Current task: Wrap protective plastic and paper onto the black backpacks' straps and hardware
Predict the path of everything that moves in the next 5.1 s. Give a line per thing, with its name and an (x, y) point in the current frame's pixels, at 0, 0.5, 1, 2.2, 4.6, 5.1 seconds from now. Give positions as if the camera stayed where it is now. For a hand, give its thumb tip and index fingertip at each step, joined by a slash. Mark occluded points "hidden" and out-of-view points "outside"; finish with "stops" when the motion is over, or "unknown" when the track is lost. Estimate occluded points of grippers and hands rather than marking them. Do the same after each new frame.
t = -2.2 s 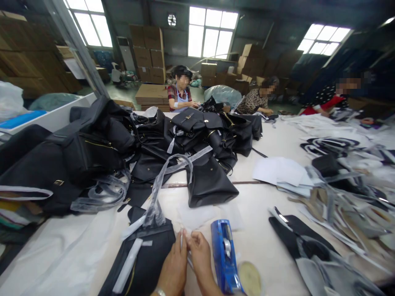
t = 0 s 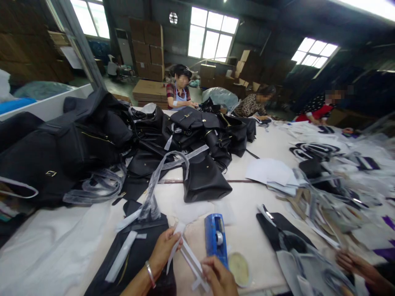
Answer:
white paper wrapping strip: (176, 240) (177, 236) (170, 240) (166, 240) (173, 241) (174, 239)
left hand: (183, 233)/(184, 237) (182, 232)/(185, 236) (176, 224)/(180, 231) (167, 236)/(173, 230) (179, 243)/(178, 245) (178, 241)/(180, 241)
right hand: (205, 267)/(202, 273) (188, 230)/(186, 220) (183, 223)/(182, 221) (169, 246)/(177, 230) (192, 258)/(187, 259) (181, 239)/(181, 228)

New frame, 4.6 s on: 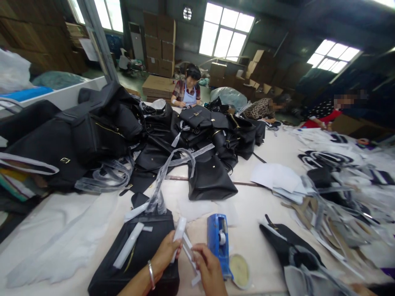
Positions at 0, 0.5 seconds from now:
right hand: (197, 254)/(192, 254) (187, 235)/(187, 224)

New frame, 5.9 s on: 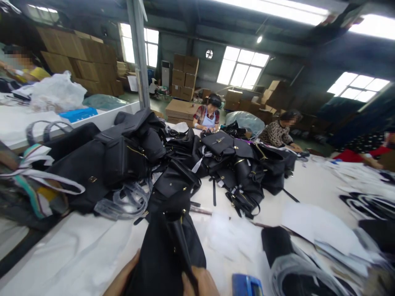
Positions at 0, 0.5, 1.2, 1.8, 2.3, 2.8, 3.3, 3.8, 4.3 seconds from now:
black backpack with gold hardware: (170, 251) (149, 280) (163, 289) (163, 286) (156, 282) (158, 270) (163, 271) (171, 262) (163, 266)
thin white wrapping sheet: hidden outside outside outside outside outside (198, 264) (206, 274) (193, 280)
left hand: (144, 246)/(157, 250) (121, 277)/(129, 281) outside/(170, 285) outside (151, 284)/(151, 277) (148, 281)/(150, 269) (162, 276)/(162, 269) (169, 273)/(168, 263) (155, 267)/(154, 253)

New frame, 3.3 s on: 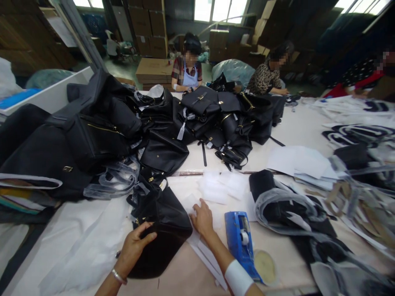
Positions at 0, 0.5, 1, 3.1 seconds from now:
black backpack with gold hardware: (158, 229) (166, 220) (157, 225) (125, 225)
thin white wrapping sheet: (193, 215) (202, 220) (190, 226) (168, 231)
left hand: (156, 232)/(158, 227) (164, 228)/(164, 221) (148, 228)/(146, 218) (102, 229)/(102, 219)
right hand: (193, 214)/(194, 210) (214, 217)/(219, 204) (198, 222)/(203, 219) (176, 232)/(175, 220)

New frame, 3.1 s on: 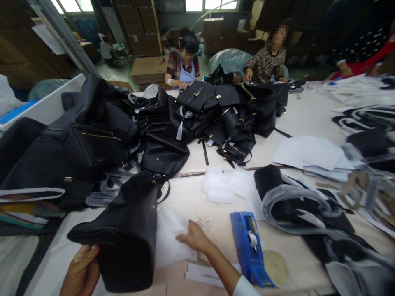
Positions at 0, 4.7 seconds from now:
black backpack with gold hardware: (127, 234) (244, 176)
left hand: (101, 242)/(102, 230) (133, 247)/(135, 251)
right hand: (179, 238)/(179, 225) (191, 209)/(190, 211)

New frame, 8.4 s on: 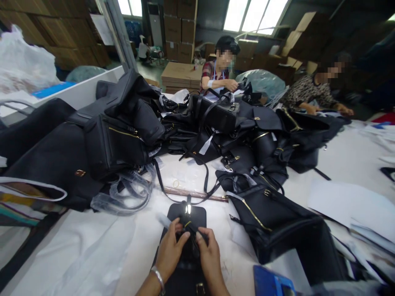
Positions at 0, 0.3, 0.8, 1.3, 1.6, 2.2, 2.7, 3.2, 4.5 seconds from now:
black backpack with gold hardware: (184, 261) (184, 263) (186, 262) (187, 262) (187, 262) (189, 259) (193, 252) (194, 248) (192, 258)
folded black strap: (189, 232) (189, 234) (191, 234) (197, 231) (192, 235) (200, 221) (193, 213) (196, 212) (217, 226)
left hand: (186, 232)/(181, 220) (191, 237)/(183, 218) (188, 233)/(187, 217) (189, 237)/(192, 230) (192, 235)/(193, 229) (197, 237)/(192, 246) (199, 213)/(191, 198) (206, 198)/(206, 207) (195, 218)/(196, 208)
right hand: (199, 234)/(199, 230) (200, 241)/(200, 237) (206, 236)/(201, 234) (217, 232)/(211, 222) (204, 239)/(201, 236) (211, 214)/(209, 218) (207, 218)/(204, 209) (203, 219)/(210, 203) (225, 223)/(220, 220)

